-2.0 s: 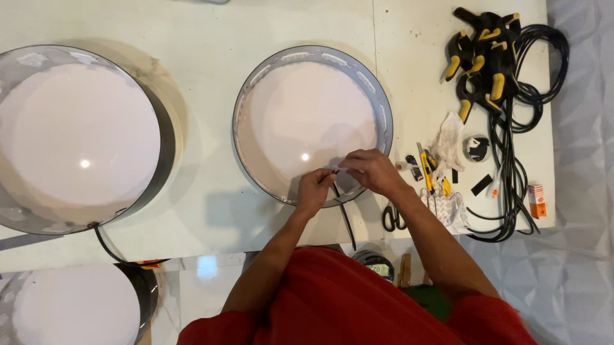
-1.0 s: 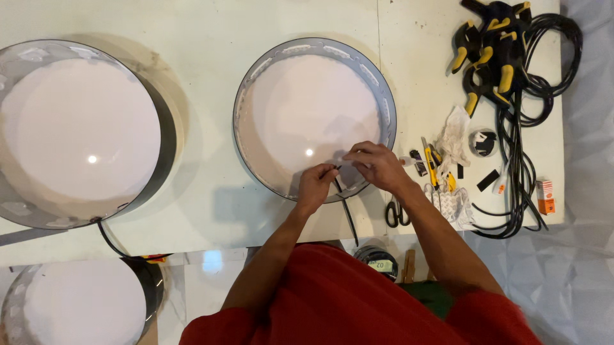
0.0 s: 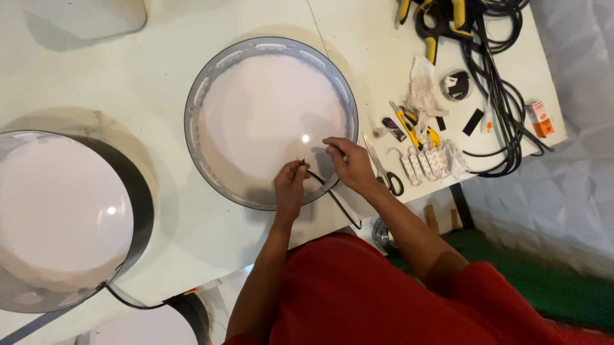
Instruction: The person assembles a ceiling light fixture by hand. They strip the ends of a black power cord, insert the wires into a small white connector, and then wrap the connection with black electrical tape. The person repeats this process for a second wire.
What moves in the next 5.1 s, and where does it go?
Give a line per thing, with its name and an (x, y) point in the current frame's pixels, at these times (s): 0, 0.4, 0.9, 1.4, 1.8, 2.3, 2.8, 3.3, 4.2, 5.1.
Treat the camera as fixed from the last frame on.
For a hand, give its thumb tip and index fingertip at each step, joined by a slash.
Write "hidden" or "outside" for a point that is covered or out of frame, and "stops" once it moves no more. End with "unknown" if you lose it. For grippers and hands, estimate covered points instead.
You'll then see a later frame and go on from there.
left hand: (304, 166)/(305, 162) (303, 173)/(300, 160) (301, 175)/(295, 162) (302, 178)/(292, 163) (302, 177)/(287, 162) (302, 177)/(289, 162) (307, 178)/(296, 164) (311, 171)/(310, 168) (319, 168)/(314, 160) (304, 163)/(307, 162)
right hand: (329, 148)/(323, 143) (336, 169)/(327, 160) (330, 180)/(332, 183) (337, 178)/(331, 180) (335, 178)/(329, 180) (322, 186)/(327, 187) (310, 157)/(303, 158) (312, 165)/(304, 169) (319, 160)/(315, 159) (324, 178)/(327, 178)

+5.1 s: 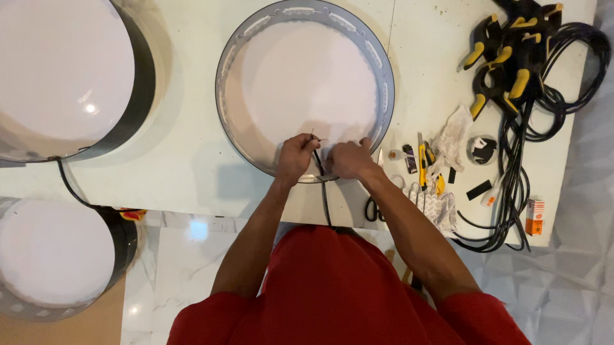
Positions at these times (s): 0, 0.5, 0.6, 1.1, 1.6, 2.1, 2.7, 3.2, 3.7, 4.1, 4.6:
left hand: (317, 141)/(319, 142) (316, 140)/(320, 141) (319, 140)/(320, 142) (330, 151)/(329, 148) (320, 165)/(323, 158) (319, 165)/(324, 159) (321, 166)/(325, 160) (323, 164)/(324, 160) (326, 170)/(321, 163) stops

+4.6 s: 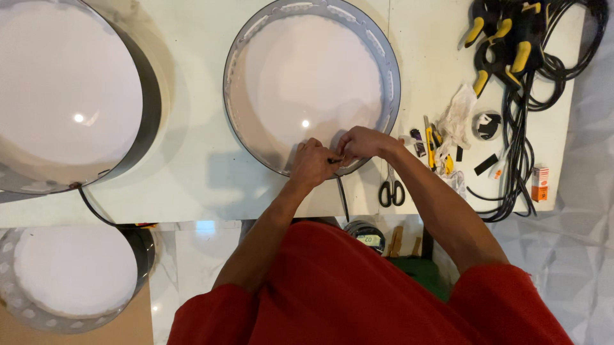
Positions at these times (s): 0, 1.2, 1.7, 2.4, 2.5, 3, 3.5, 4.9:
left hand: (339, 164)/(337, 161) (336, 163)/(338, 157) (332, 159)/(336, 155) (330, 157)/(335, 154) (331, 157)/(335, 154) (335, 160)/(340, 143) (333, 158)/(333, 153) (333, 161)/(332, 156)
right hand: (343, 163)/(340, 156) (349, 158)/(349, 161) (340, 160)/(345, 164) (346, 159)/(348, 160) (343, 159)/(347, 162) (344, 159)/(350, 160) (346, 160)/(347, 164) (347, 159)/(352, 159)

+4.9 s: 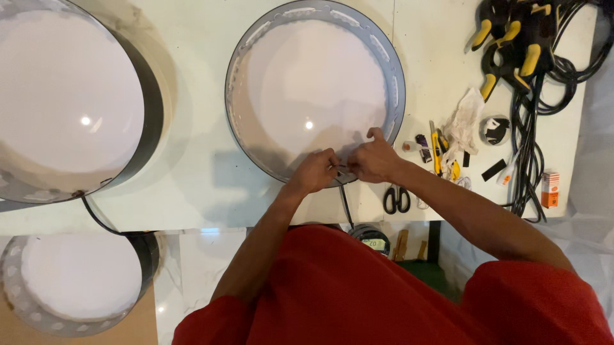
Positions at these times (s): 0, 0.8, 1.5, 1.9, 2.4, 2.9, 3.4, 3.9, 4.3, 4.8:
right hand: (351, 166)/(355, 166) (347, 165)/(355, 168) (353, 160)/(350, 162) (356, 164)/(356, 166) (350, 161)/(357, 167) (356, 166)/(356, 169) (349, 161)/(354, 163) (349, 168)/(345, 157) (347, 171)/(343, 156) (344, 166)/(340, 151)

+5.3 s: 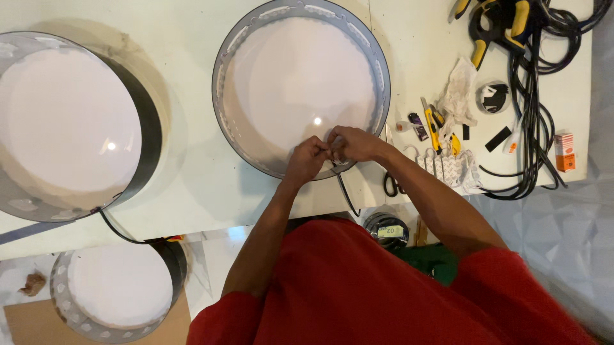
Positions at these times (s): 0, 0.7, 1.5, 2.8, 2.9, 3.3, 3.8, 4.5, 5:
left hand: (328, 152)/(328, 149) (328, 152)/(327, 149) (328, 151)/(328, 148) (330, 150)/(330, 147) (329, 151)/(330, 147) (330, 151)/(332, 145) (335, 152)/(336, 146) (335, 158)/(338, 153) (337, 161)/(338, 158)
right hand: (333, 159)/(330, 145) (335, 163)/(332, 145) (336, 160)/(334, 142) (342, 161)/(336, 161) (334, 166)/(334, 164) (343, 163)/(343, 162) (348, 161)/(350, 162) (344, 161)/(343, 161) (345, 157)/(346, 157)

